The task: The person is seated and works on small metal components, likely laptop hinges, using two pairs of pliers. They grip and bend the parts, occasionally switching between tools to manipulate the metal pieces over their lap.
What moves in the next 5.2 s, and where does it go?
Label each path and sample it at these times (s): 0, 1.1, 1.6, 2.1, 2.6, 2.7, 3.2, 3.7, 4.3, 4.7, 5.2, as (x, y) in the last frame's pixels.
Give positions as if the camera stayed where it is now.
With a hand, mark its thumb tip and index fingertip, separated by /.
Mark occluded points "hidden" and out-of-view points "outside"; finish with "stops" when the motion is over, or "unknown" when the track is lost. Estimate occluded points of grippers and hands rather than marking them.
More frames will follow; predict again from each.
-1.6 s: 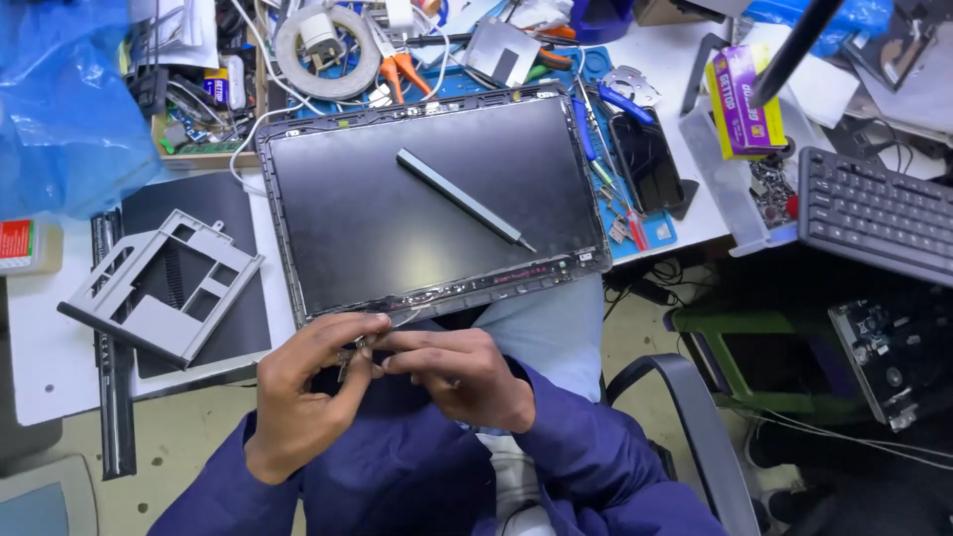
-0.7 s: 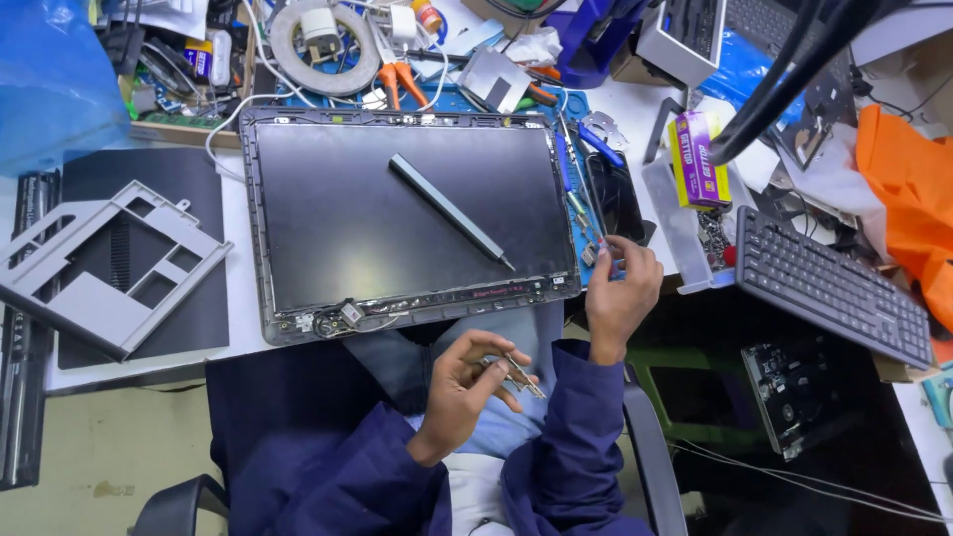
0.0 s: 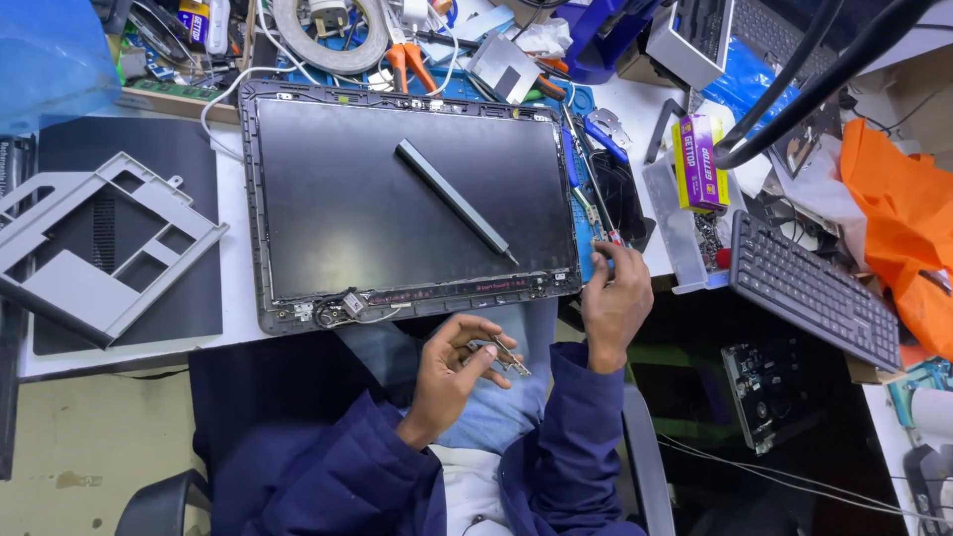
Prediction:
metal laptop hinge with bright bracket: (502, 354) (438, 281) (447, 266) (435, 268) stops
metal laptop hinge with grey plate: (608, 261) (526, 322) (528, 327) (539, 340) (475, 349) (469, 354) (477, 363) (464, 356) stops
long red-handled screwdriver: (602, 201) (602, 201) (602, 201) (602, 201) (602, 201) (602, 201) (623, 219) (640, 234) (677, 235) (667, 273) (649, 99)
left hand: (495, 347)/(500, 332) (440, 281)/(445, 252) (478, 286)/(467, 241) (510, 357)/(518, 345) (471, 363)/(477, 363) (462, 364)/(470, 365) (474, 364)/(479, 371) (464, 359)/(467, 368) (466, 359)/(471, 366) (457, 364)/(465, 371) (458, 361)/(464, 369)
right hand: (599, 255)/(594, 247) (549, 315)/(549, 306) (548, 319)/(549, 310) (548, 324)/(548, 324) (534, 320)/(532, 320) (543, 315)/(542, 315) (604, 130)/(601, 135) (578, 127)/(578, 130) (628, 102)/(614, 96) (550, 135)/(542, 126) (651, 110)/(649, 113)

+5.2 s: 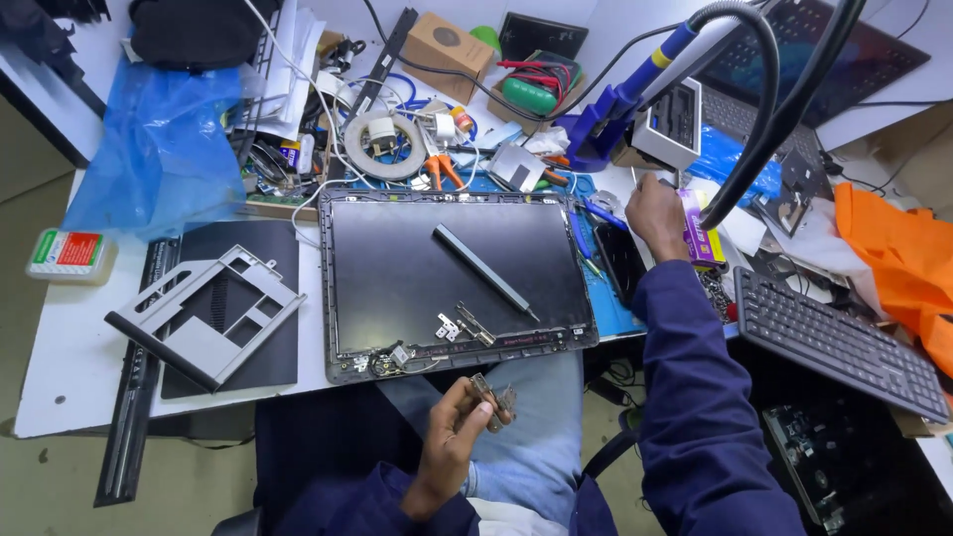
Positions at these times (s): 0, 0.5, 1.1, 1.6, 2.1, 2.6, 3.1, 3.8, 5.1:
metal laptop hinge with grey plate: (494, 399) (491, 398) (482, 389) (479, 380) (479, 385) (473, 385) (482, 392) (498, 390) (500, 420)
orange-handled needle-nose pliers: (438, 161) (438, 161) (436, 164) (434, 163) (455, 87) (560, 361) (556, 405) (556, 405) (548, 413)
long red-handled screwdriver: (636, 182) (646, 217) (660, 267) stops
left hand: (489, 404)/(494, 411) (486, 400)/(493, 409) (481, 395)/(487, 404) (476, 386)/(485, 384) (476, 389)/(490, 380) (472, 397)/(472, 394) (479, 393)/(478, 386) (485, 407)/(497, 404) (510, 427)/(501, 425)
right hand: (641, 189)/(641, 192) (596, 177)/(601, 182) (432, 179)/(447, 164) (421, 163)/(442, 156) (441, 87)/(457, 83) (551, 392)/(531, 334) (534, 442)/(522, 387) (543, 444)/(521, 386) (521, 424)/(519, 413)

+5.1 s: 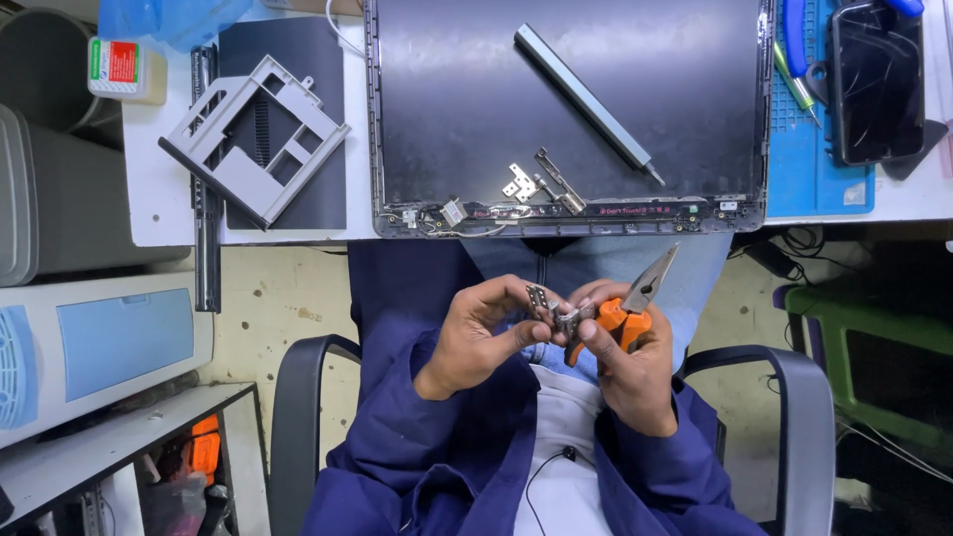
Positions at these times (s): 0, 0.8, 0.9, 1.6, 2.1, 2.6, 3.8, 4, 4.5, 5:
metal laptop hinge with grey plate: (554, 311) (551, 311) (561, 313) (558, 312) (558, 312) (557, 293) (583, 304) (585, 299) (582, 308) (574, 315)
orange-handled needle-nose pliers: (625, 313) (630, 307) (641, 303) (635, 302) (626, 291) (721, 136) (718, 119) stops
left hand: (556, 329)/(551, 319) (527, 295)/(557, 292) (547, 301)/(566, 290) (535, 299)/(562, 310) (534, 301)/(564, 313) (533, 280)/(555, 281) (586, 326)/(577, 278) (570, 304)/(583, 289) (564, 302)/(565, 301) (559, 301)/(583, 265)
right hand: (583, 319)/(589, 302) (585, 310)/(594, 292) (596, 305)/(608, 287) (592, 305)/(601, 289) (593, 299)/(593, 281) (698, 153)/(737, 108) (616, 298)/(600, 293) (604, 298)/(596, 282) (585, 301)/(581, 277) (580, 305)/(578, 308)

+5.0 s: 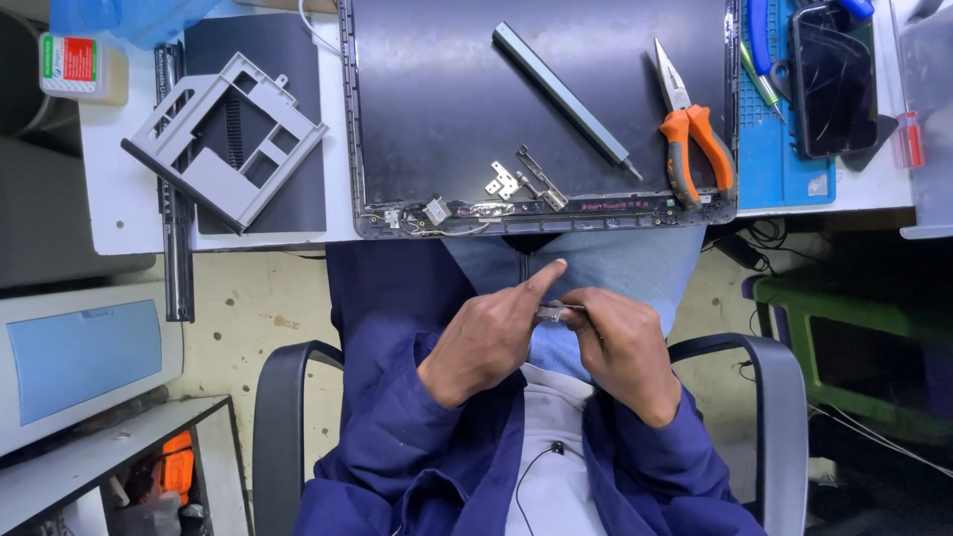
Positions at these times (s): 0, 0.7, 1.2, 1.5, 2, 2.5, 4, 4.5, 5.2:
metal laptop hinge with grey plate: (554, 314) (551, 306) (544, 306) (533, 310) (536, 314) (546, 319) (570, 341) stops
left hand: (539, 302)/(562, 265) (538, 285)/(548, 287) (533, 295)/(543, 299) (523, 294)/(526, 309) (519, 287)/(525, 308) (536, 308)/(532, 312) (565, 349)/(555, 339) (569, 360)/(570, 338) (558, 350)/(570, 339)
right hand: (559, 304)/(558, 307) (559, 302)/(565, 309) (558, 309)/(578, 332) (544, 311)/(569, 340) (538, 314)/(555, 349) (550, 311)/(563, 329) (579, 355)/(576, 321) (584, 347)/(568, 327) (580, 348)/(569, 331)

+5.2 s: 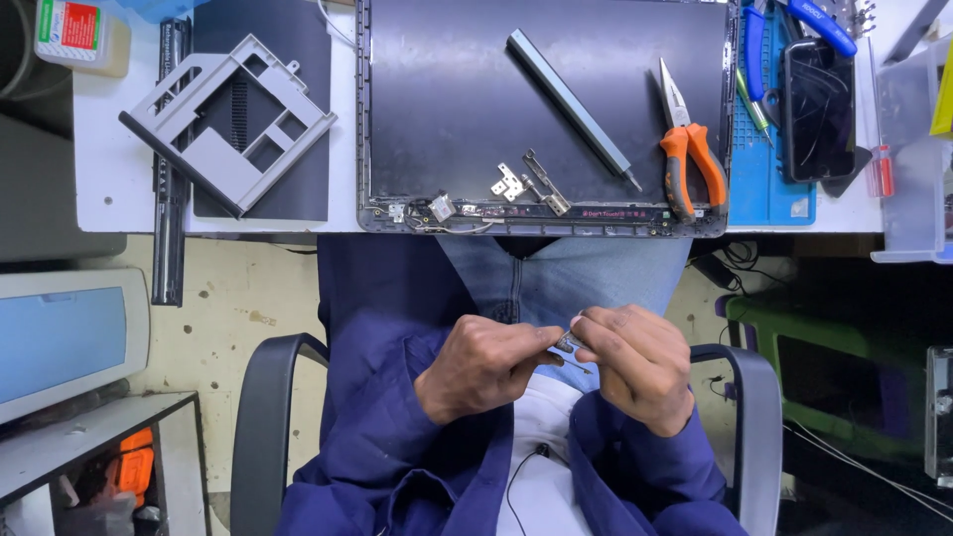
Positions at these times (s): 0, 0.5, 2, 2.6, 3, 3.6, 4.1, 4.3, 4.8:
metal laptop hinge with grey plate: (569, 342) (562, 346) (568, 332) (568, 326) (555, 302) (546, 298) (519, 289) (507, 279) (490, 251)
orange-handled needle-nose pliers: (685, 138) (685, 138) (685, 138) (685, 138) (685, 138) (685, 136) (684, 280) (628, 311) (542, 312)
left hand: (556, 348)/(569, 337) (543, 339)/(561, 331) (529, 325)/(557, 325) (550, 339)/(555, 308) (533, 318)/(537, 298) (528, 315)/(531, 296) (483, 292)/(490, 293) (465, 278)/(469, 282) (458, 273)/(475, 248)
right hand: (582, 345)/(570, 329) (581, 355)/(560, 331) (560, 333)/(567, 310) (584, 327)/(594, 293) (590, 318)/(588, 286) (659, 161)/(710, 118) (657, 315)/(654, 255) (617, 334)/(601, 278) (533, 335)/(514, 299)

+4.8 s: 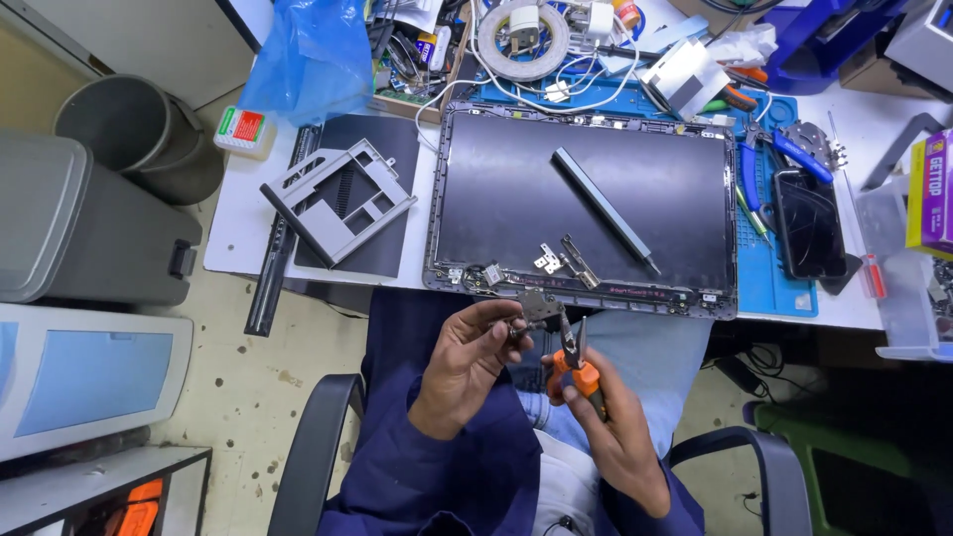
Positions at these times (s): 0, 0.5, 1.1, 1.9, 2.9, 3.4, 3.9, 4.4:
metal laptop hinge with grey plate: (533, 311) (520, 336) (505, 317) (500, 307) (499, 319) (527, 309) (512, 309) (485, 334)
orange-handled needle-nose pliers: (575, 368) (566, 380) (576, 367) (602, 375) (556, 382) (581, 373) (563, 385) (563, 397)
left hand: (506, 327)/(521, 308) (491, 324)/(496, 308) (479, 322)/(476, 301) (468, 312)/(464, 294) (472, 309)/(479, 302) (495, 322)/(507, 294) (476, 307)/(488, 299) (457, 300)/(484, 292)
right hand: (567, 385)/(550, 356) (555, 391)/(548, 350) (568, 385)/(563, 347) (604, 396)/(600, 350) (558, 402)/(548, 362) (578, 393)/(573, 352) (566, 402)/(549, 372) (568, 415)/(558, 371)

